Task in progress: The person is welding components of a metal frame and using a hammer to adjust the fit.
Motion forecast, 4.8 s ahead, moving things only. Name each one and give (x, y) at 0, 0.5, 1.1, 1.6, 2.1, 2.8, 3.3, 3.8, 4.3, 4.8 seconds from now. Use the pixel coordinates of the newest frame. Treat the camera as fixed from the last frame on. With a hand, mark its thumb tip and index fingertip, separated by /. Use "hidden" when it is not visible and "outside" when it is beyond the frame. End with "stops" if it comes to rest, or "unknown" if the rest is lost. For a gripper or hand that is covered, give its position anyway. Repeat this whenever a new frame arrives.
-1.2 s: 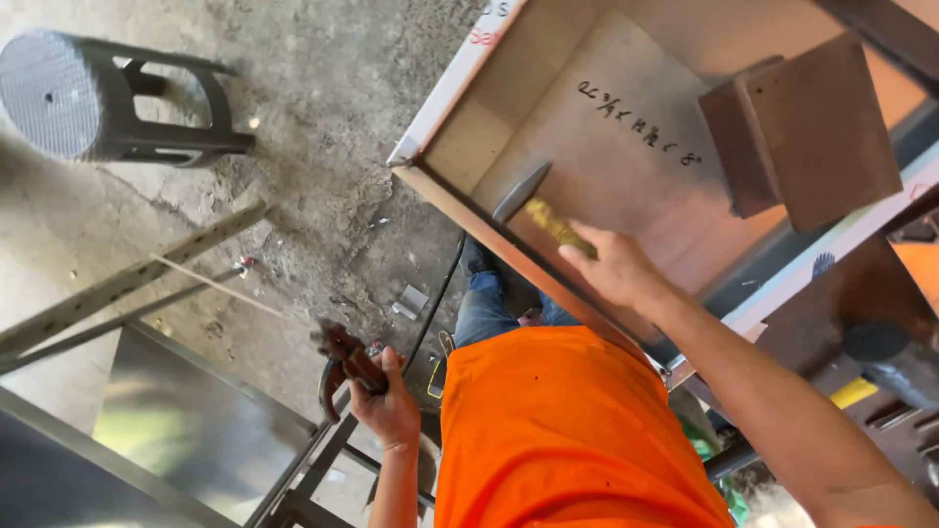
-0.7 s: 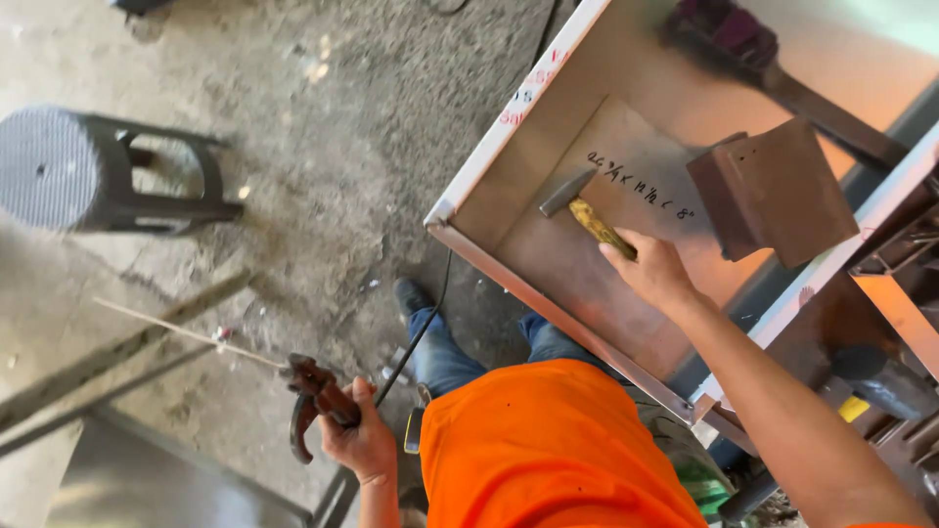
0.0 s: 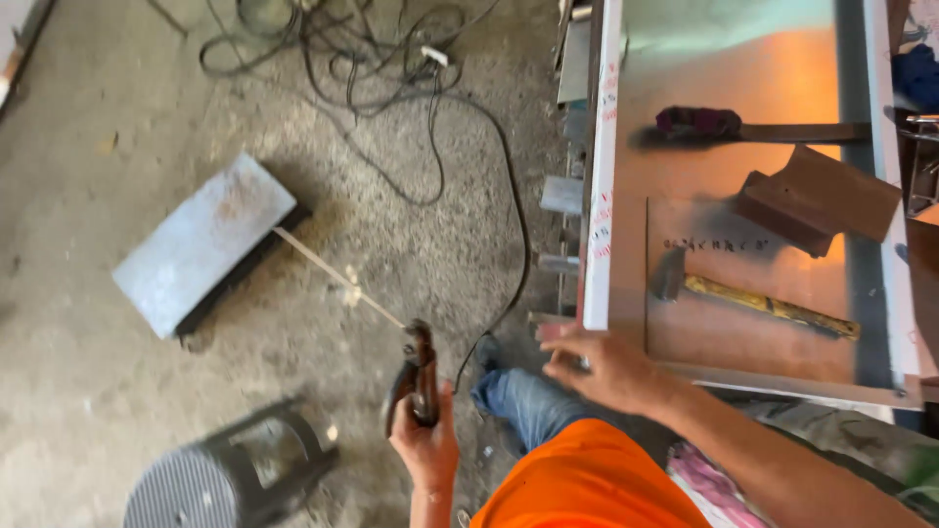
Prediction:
welding electrode holder with rod: (420, 377) (549, 295) (734, 518) outside outside (735, 516) (705, 516) outside stops
large stainless steel tray frame: (748, 176) (748, 176) (748, 176) (748, 176) (748, 176) (748, 176) (748, 176) (761, 167) (714, 174) (737, 266)
left hand: (443, 385)/(430, 388) (481, 323)/(488, 309) (648, 527)/(656, 493) unknown
right hand: (552, 368)/(546, 344) (472, 325)/(476, 293) (586, 429)/(569, 441) (574, 487)/(562, 483) unknown

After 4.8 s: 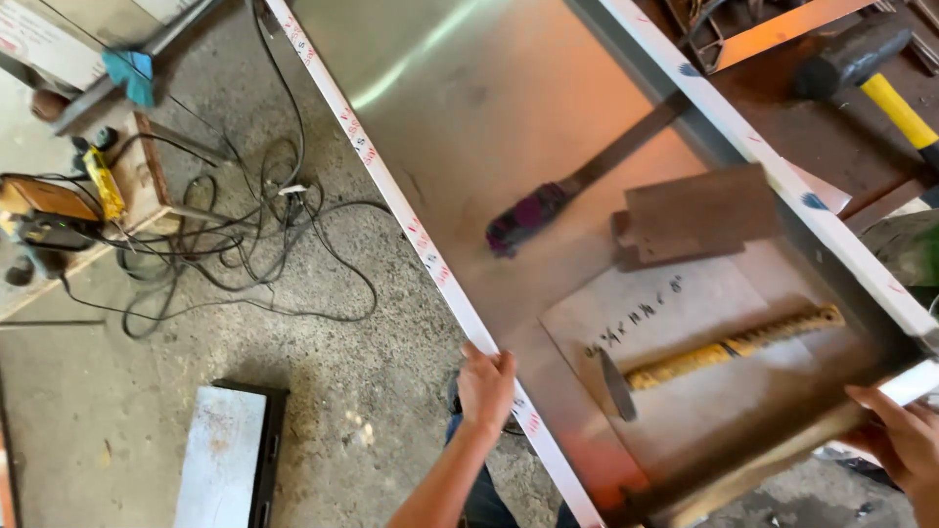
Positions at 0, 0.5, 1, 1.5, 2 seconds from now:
large stainless steel tray frame: (565, 198) (647, 114) stops
left hand: (506, 348)/(481, 354) (485, 399)/(472, 401) (388, 478)/(377, 482) (434, 339)/(426, 333) (328, 355)/(323, 357)
right hand: (855, 387)/(851, 397) (890, 315)/(878, 312) (608, 322)/(648, 297) (576, 367)/(602, 360) (634, 344)/(648, 321)

